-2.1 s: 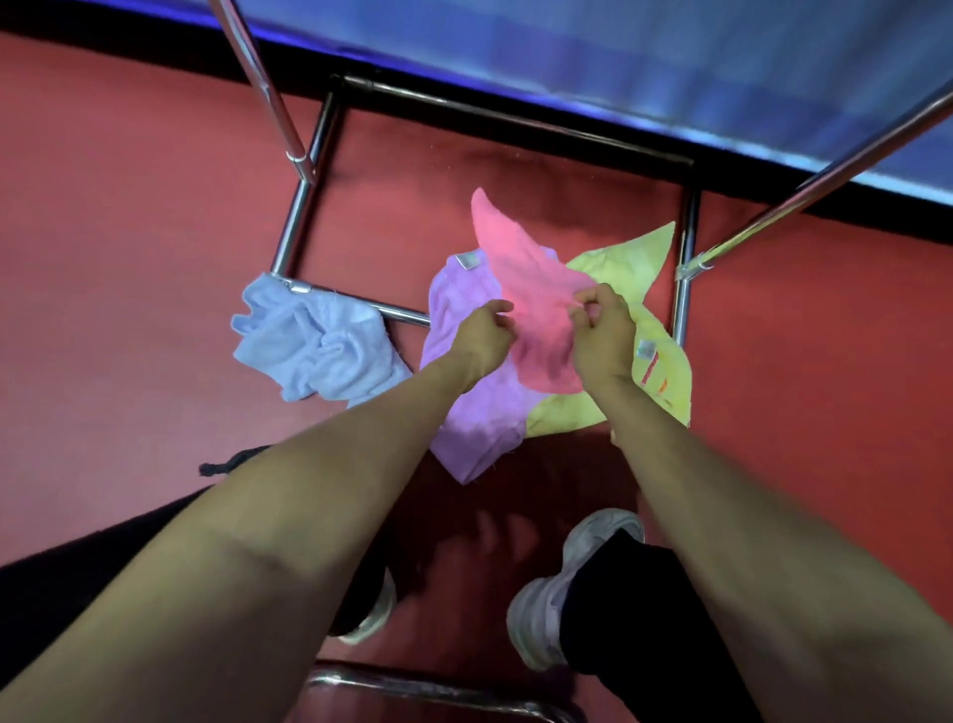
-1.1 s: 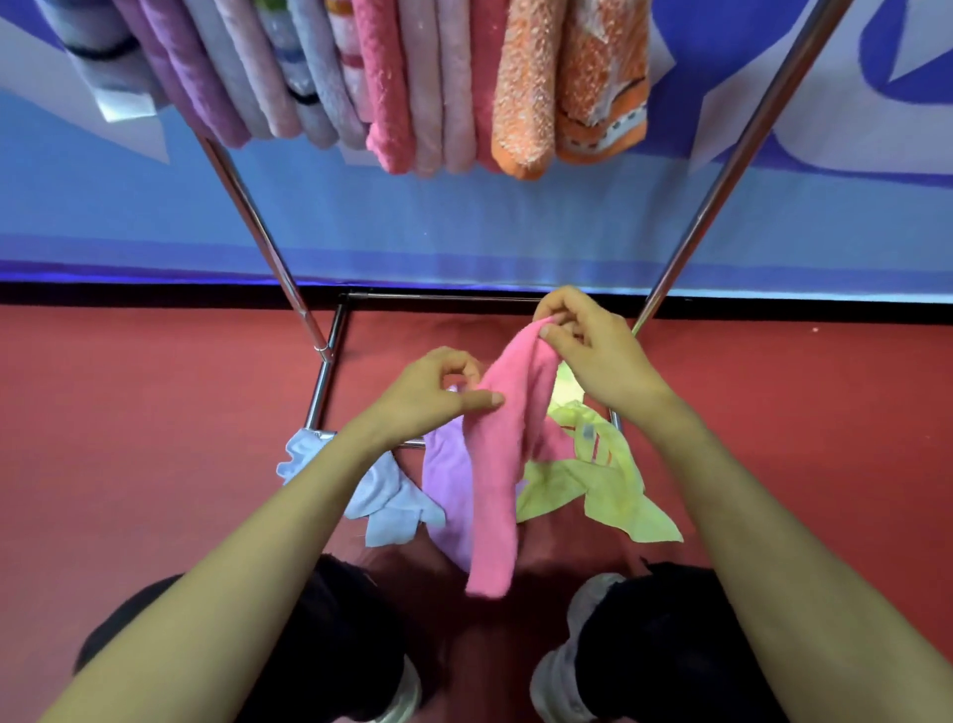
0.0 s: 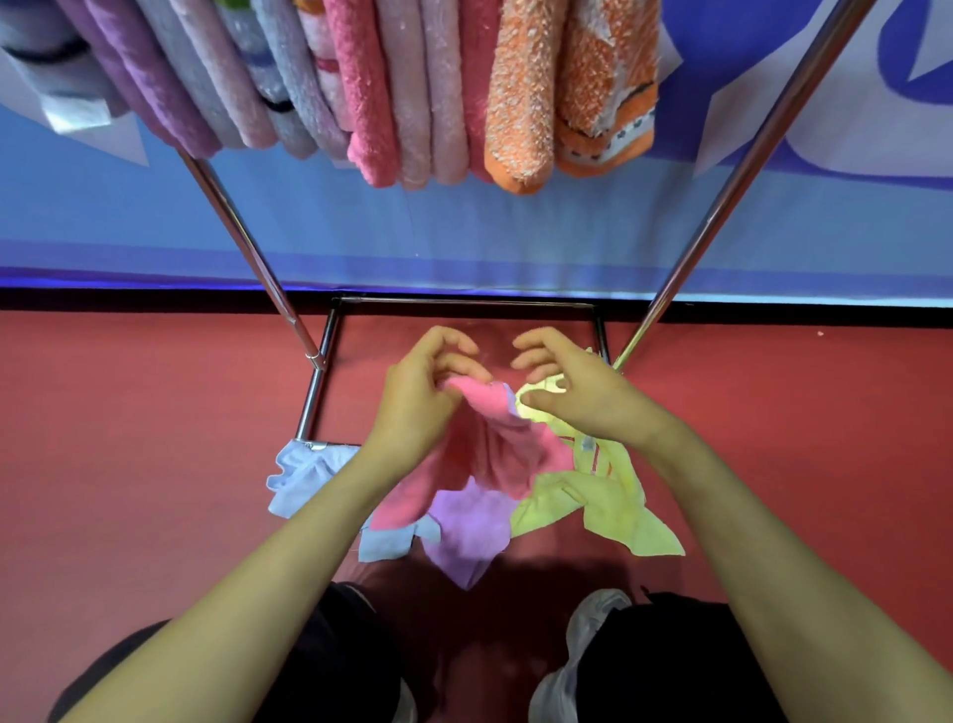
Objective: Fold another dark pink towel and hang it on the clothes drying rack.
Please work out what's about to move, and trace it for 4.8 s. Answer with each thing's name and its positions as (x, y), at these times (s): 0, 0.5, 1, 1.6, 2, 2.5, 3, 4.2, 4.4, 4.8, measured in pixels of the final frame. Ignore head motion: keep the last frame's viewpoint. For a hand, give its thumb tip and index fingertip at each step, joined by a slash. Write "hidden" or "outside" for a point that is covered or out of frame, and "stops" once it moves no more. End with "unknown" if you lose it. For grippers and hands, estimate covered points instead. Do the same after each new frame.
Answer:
dark pink towel: (484, 444) (510, 418) (510, 409) (521, 407) (531, 398) (515, 423) (507, 398) (504, 416) (505, 417) (492, 405)
left hand: (448, 397)/(471, 354) (499, 428)/(484, 382) (483, 372)/(474, 384) (505, 404)/(492, 404) (453, 413)/(447, 419) (492, 362)/(487, 375) (443, 377)/(453, 375) (492, 362)/(487, 344) (498, 367)/(489, 340) (473, 352)/(457, 321)
right hand: (524, 399)/(514, 355) (526, 345)/(525, 333) (567, 321)/(564, 311) (554, 326)/(545, 316) (611, 301)/(607, 291) (528, 373)/(517, 362) (586, 387)/(568, 402) (508, 355)/(509, 352) (506, 355)/(515, 355) (528, 354)/(517, 343)

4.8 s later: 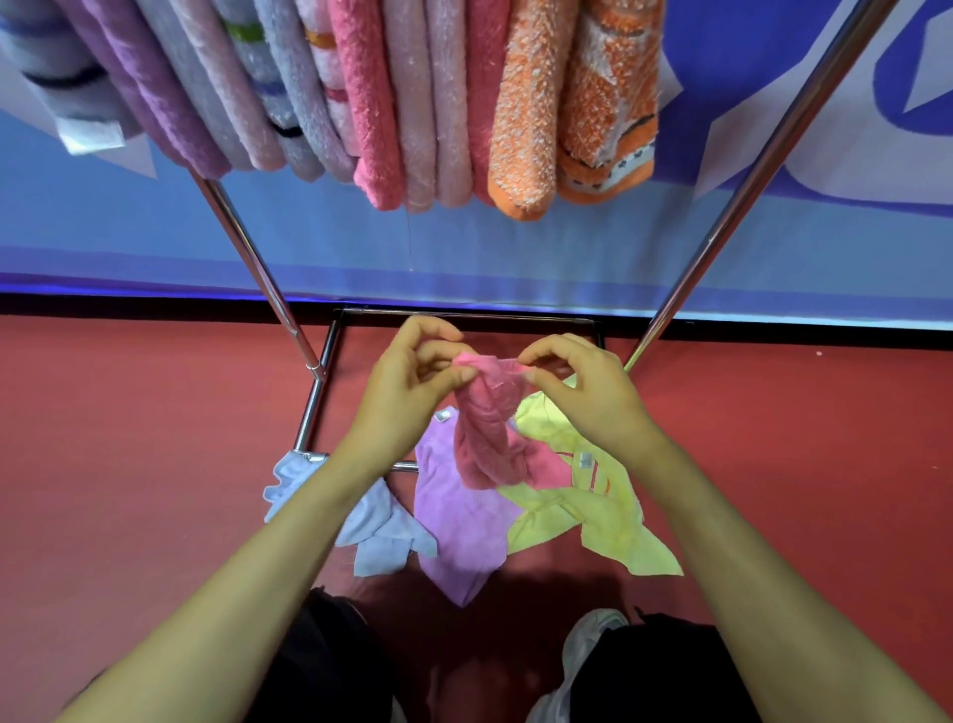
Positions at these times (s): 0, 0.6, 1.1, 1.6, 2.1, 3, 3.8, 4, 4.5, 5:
dark pink towel: (491, 425) (490, 442) (488, 413) (479, 461) (537, 523) (617, 648) hidden hidden hidden hidden
left hand: (473, 372)/(458, 341) (472, 397)/(461, 363) (438, 363)/(428, 338) (384, 378)/(372, 358) unknown
right hand: (527, 374)/(517, 362) (525, 410)/(509, 393) (545, 391)/(553, 384) (584, 413)/(604, 413) unknown

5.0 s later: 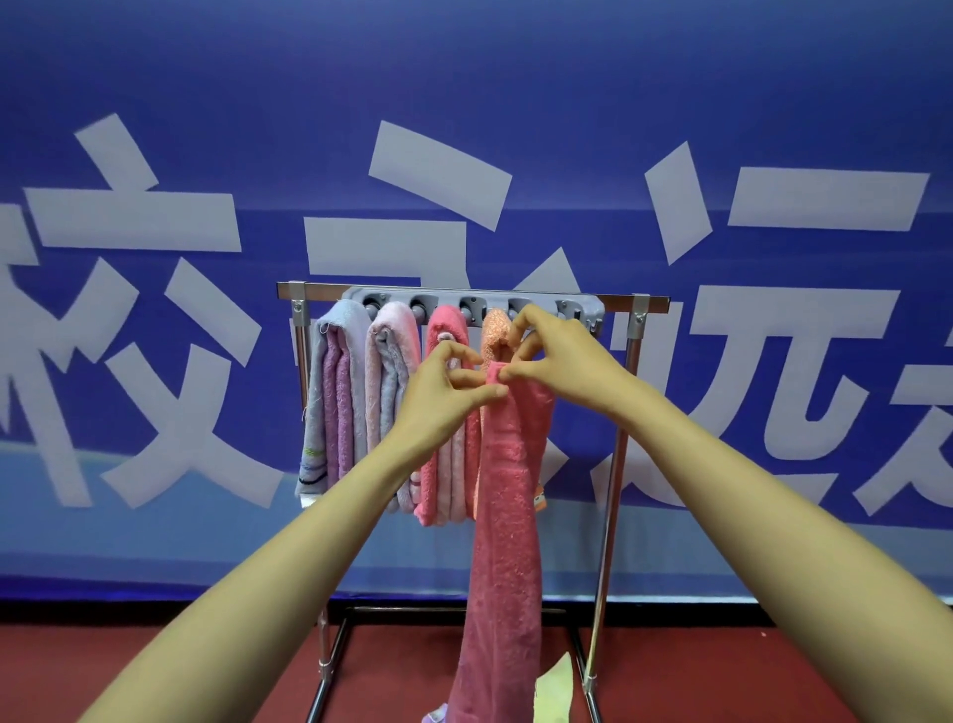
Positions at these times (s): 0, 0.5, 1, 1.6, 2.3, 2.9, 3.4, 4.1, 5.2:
dark pink towel: (506, 544) (472, 545) (506, 560) (510, 564) (505, 551) (512, 553) (518, 532) (446, 586) (456, 600)
left hand: (508, 390)/(482, 365) (473, 396)/(454, 376) (496, 396)/(468, 376) (502, 476)/(489, 449) (493, 496)/(475, 475) (505, 528)/(491, 485) (501, 558)/(499, 524) (480, 453)/(479, 445) (471, 474)/(477, 458)
right hand: (495, 372)/(510, 350) (527, 383)/(527, 354) (502, 401)/(496, 376) (522, 380)/(512, 377) (515, 365)/(507, 365) (512, 353)/(506, 352) (508, 335)/(502, 335) (529, 494)/(539, 506) (503, 512)/(501, 507)

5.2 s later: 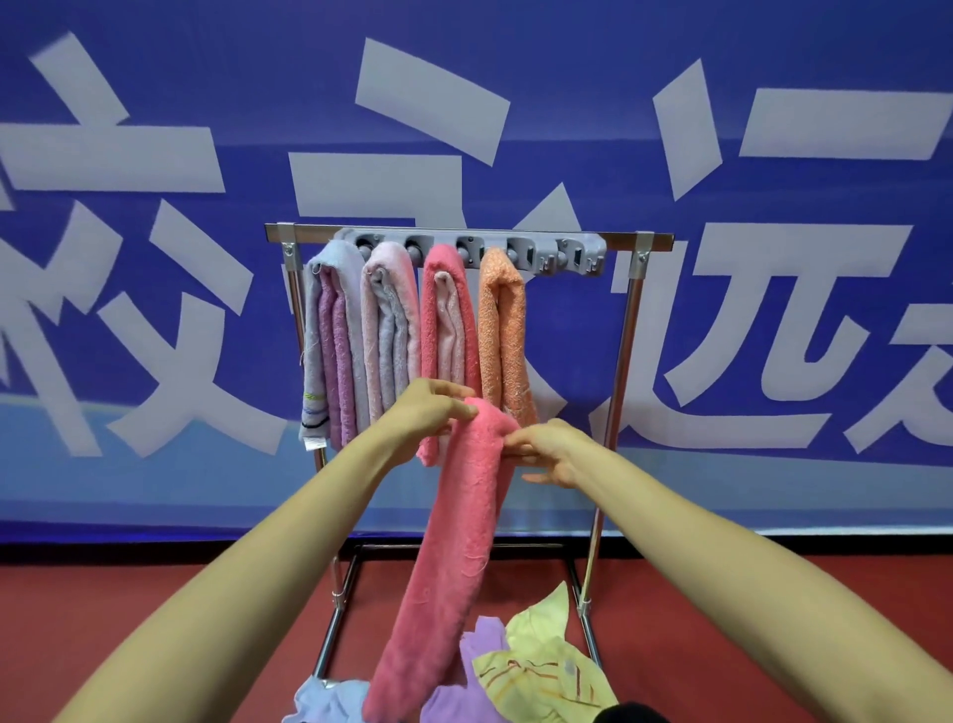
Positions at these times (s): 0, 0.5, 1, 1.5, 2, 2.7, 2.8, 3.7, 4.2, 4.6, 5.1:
dark pink towel: (459, 529) (490, 485) (487, 505) (512, 487) (484, 495) (495, 483) (492, 488) (506, 452) (527, 410) (497, 345) (471, 354)
left hand: (471, 411)/(476, 397) (467, 419)/(452, 397) (472, 402)/(459, 379) (479, 415)/(469, 396) (476, 395)/(455, 381) (475, 391)/(477, 366) (475, 390)/(480, 366) (513, 363)/(507, 338) (527, 327)/(525, 314) (502, 239)/(500, 233) (471, 242)/(473, 247)
right hand: (503, 448)/(501, 443) (499, 420)/(498, 426) (517, 398)/(536, 373) (529, 403)/(541, 376) (515, 389)/(522, 388) (496, 405)/(518, 402) (493, 403)/(520, 404) (526, 351)/(516, 363) (539, 294)/(534, 309) (532, 229)/(529, 247) (507, 245)/(513, 246)

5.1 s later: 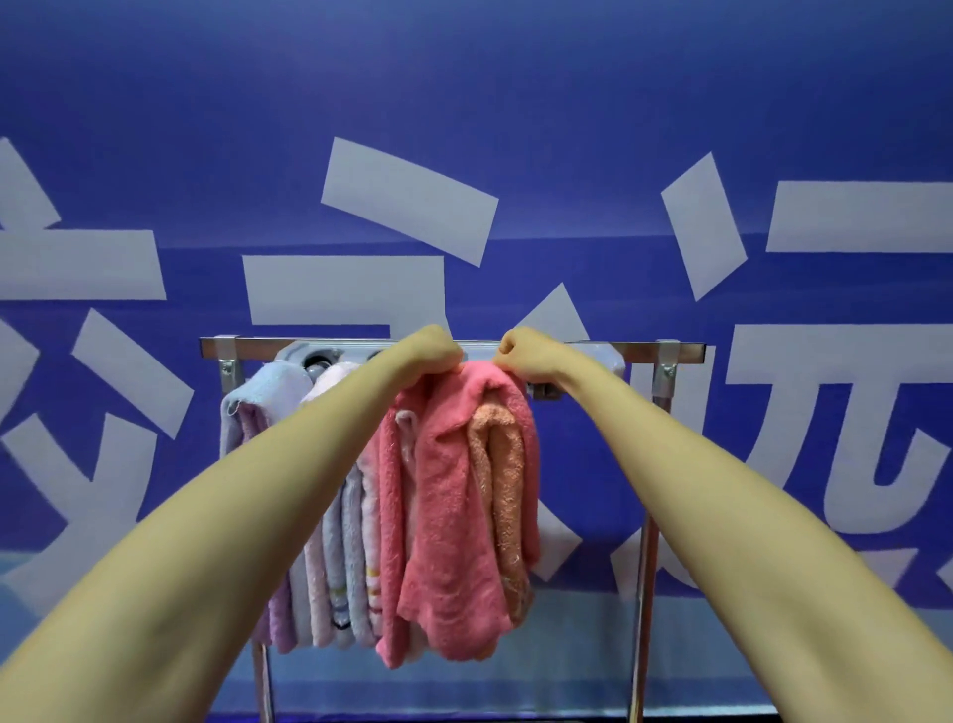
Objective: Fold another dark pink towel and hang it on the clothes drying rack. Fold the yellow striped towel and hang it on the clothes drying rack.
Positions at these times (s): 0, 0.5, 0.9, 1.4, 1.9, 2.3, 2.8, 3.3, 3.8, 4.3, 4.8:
dark pink towel: (454, 499) (451, 508) (458, 508) (467, 519) (450, 512) (451, 503) (482, 496) (466, 485) (459, 614) stops
left hand: (450, 361)/(452, 367) (462, 372)/(457, 354) (461, 350)/(464, 350) (464, 497)/(429, 473) (430, 540)/(409, 537) (444, 555)/(426, 543) (505, 580)/(466, 521) (469, 563)/(456, 506) outside/(466, 664) outside outside
right hand: (497, 363)/(505, 366) (501, 351)/(504, 348) (502, 356)/(498, 380) (489, 454)/(525, 416) (482, 486)/(534, 451) (506, 506)/(556, 466) (538, 503)/(570, 462) (498, 578)/(523, 509) outside/(532, 670) outside outside

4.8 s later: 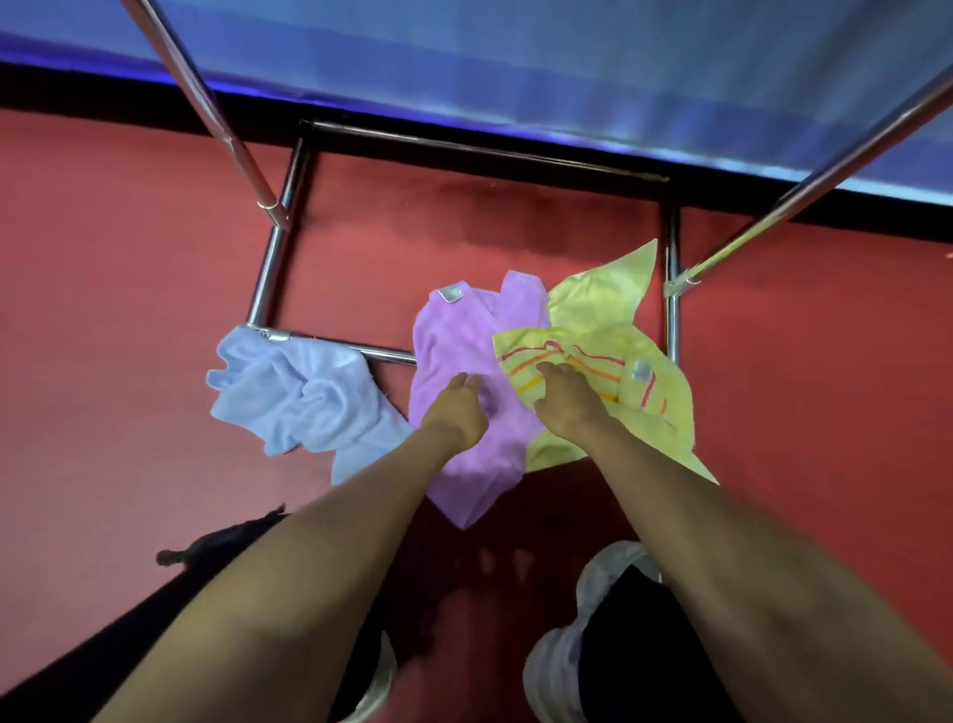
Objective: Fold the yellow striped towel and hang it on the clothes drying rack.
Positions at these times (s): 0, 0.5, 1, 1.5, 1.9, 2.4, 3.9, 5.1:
yellow striped towel: (603, 370) (602, 369) (599, 369) (645, 510) hidden hidden (777, 603) (742, 534)
left hand: (472, 405)/(468, 366) (483, 424)/(478, 378) (508, 367)/(505, 377) (567, 281)/(560, 281) (694, 281)/(732, 311) (679, 322)/(678, 345) (517, 188)/(474, 62) (437, 138)/(430, 150)
right hand: (542, 398)/(541, 362) (549, 388)/(561, 371) (560, 372)/(558, 375) (597, 358)/(610, 370) (696, 371)/(722, 227) (664, 376)/(656, 355) (669, 264)/(643, 258) (763, 218)/(734, 219)

